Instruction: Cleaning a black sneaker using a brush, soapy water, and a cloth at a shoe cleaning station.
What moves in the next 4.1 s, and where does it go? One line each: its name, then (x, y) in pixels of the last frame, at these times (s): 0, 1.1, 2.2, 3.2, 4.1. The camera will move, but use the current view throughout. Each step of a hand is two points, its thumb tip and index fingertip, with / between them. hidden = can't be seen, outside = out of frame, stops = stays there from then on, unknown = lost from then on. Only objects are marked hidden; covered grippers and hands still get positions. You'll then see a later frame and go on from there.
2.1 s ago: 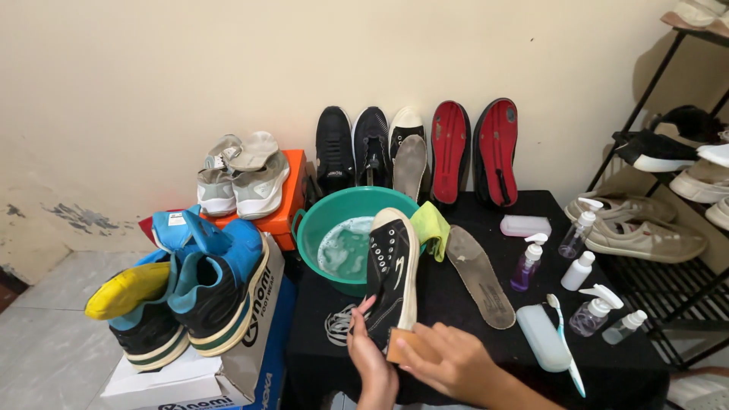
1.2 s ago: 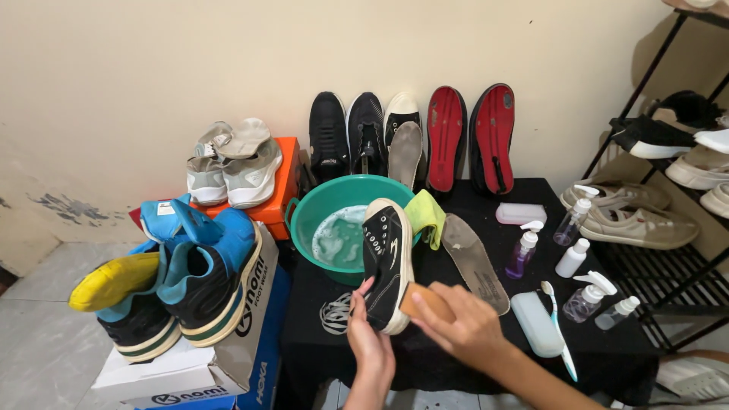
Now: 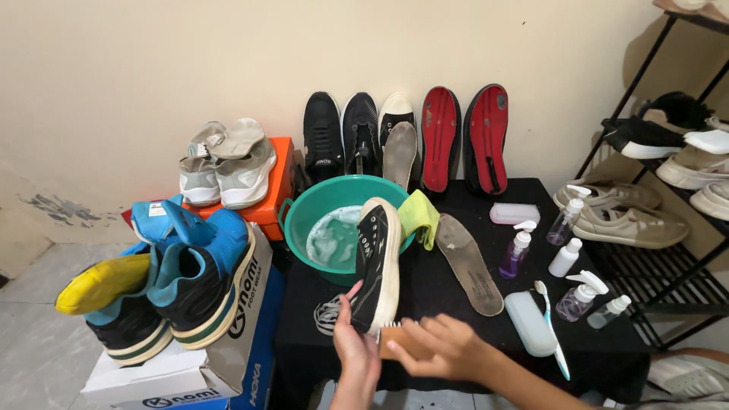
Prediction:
wooden scrub brush: (401, 343) (408, 316) (415, 306) (415, 304) (404, 336)
left hand: (340, 299)/(363, 281) (345, 300)/(364, 282) (344, 304)/(365, 287) (339, 304)/(363, 291) (336, 308)/(358, 296)
right hand: (411, 337)/(397, 341) (399, 330)/(395, 315) (407, 328)/(405, 308) (407, 329)/(403, 304) (399, 348)/(396, 330)

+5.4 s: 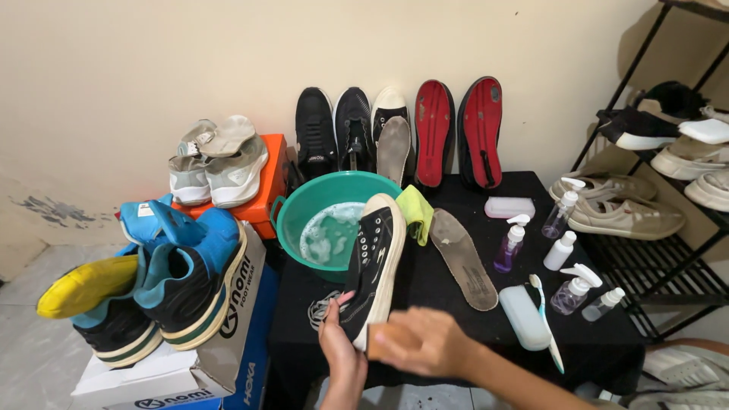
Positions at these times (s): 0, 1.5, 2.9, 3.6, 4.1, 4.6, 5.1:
wooden scrub brush: (391, 342) (402, 302) (398, 311) (403, 306) (394, 336) (395, 315) (394, 332)
right hand: (388, 347)/(382, 333) (393, 328)/(387, 298) (393, 336)/(386, 316) (394, 329)/(389, 304) (391, 347)/(386, 325) (389, 340)/(383, 311) (390, 345)/(388, 322)

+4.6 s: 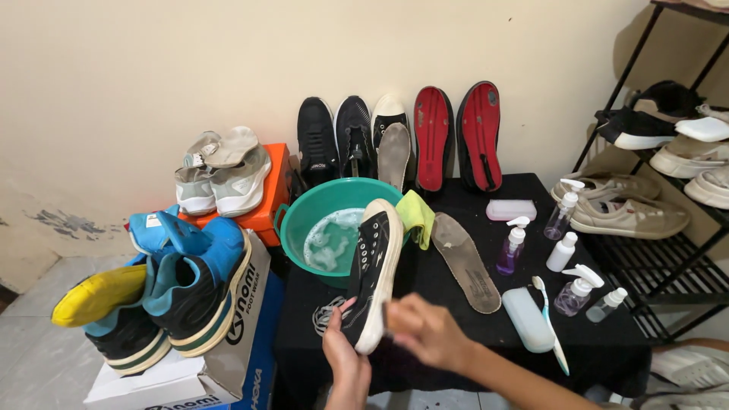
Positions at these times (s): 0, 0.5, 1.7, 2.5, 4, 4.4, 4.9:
wooden scrub brush: (400, 318) (399, 335) (407, 302) (393, 345) (394, 346) (400, 318) (404, 321)
right hand: (394, 343)/(388, 314) (395, 347)/(392, 324) (397, 325)/(393, 295) (389, 351)/(382, 330) (391, 351)/(383, 337) (394, 336)/(389, 311) (397, 338)/(390, 308)

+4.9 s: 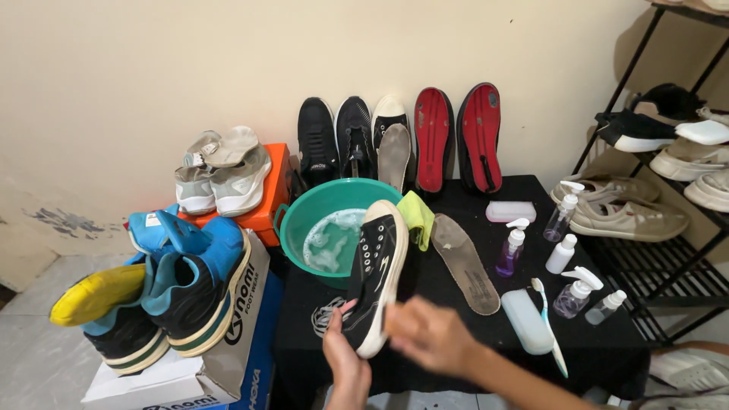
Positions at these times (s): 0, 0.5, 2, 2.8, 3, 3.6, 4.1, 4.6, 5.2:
wooden scrub brush: (402, 321) (393, 337) (400, 310) (405, 309) (393, 348) (396, 338) (397, 322) (407, 292) (397, 313)
right hand: (395, 339)/(389, 308) (388, 349)/(380, 328) (392, 333)/(387, 308) (396, 329)/(394, 298) (389, 358)/(381, 338) (389, 351)/(384, 324) (389, 340)/(385, 309) (400, 310)/(396, 276) (391, 331)/(384, 299)

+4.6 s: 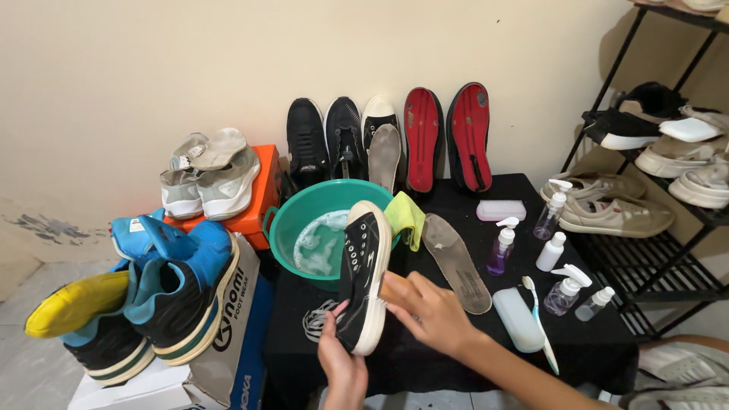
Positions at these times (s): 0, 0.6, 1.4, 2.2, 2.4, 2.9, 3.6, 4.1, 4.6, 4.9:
wooden scrub brush: (399, 292) (389, 313) (388, 297) (378, 304) (371, 344) (390, 279) (389, 287) (395, 274) (379, 328) (389, 282)
right hand: (393, 310)/(387, 275) (384, 331)/(376, 299) (381, 317)/(377, 283) (372, 325)/(365, 292) (368, 358)/(359, 339) (384, 296)/(378, 264) (383, 306)/(377, 272) (390, 290)/(385, 261) (376, 348)/(364, 321) (383, 297)/(378, 266)

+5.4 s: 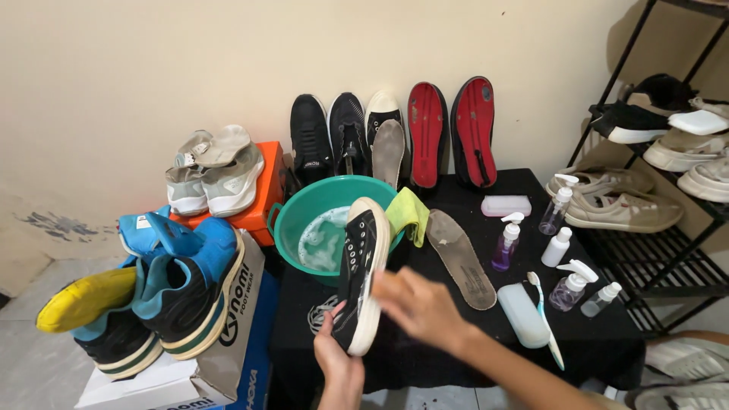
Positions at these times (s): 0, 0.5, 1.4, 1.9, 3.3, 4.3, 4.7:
wooden scrub brush: (388, 289) (375, 332) (392, 277) (382, 309) (388, 282) (386, 282) (380, 301)
right hand: (382, 302)/(376, 274) (371, 346)/(360, 322) (385, 293)/(380, 263) (375, 329)/(367, 300) (380, 300)/(376, 268) (378, 300)/(372, 269) (373, 321)/(365, 293)

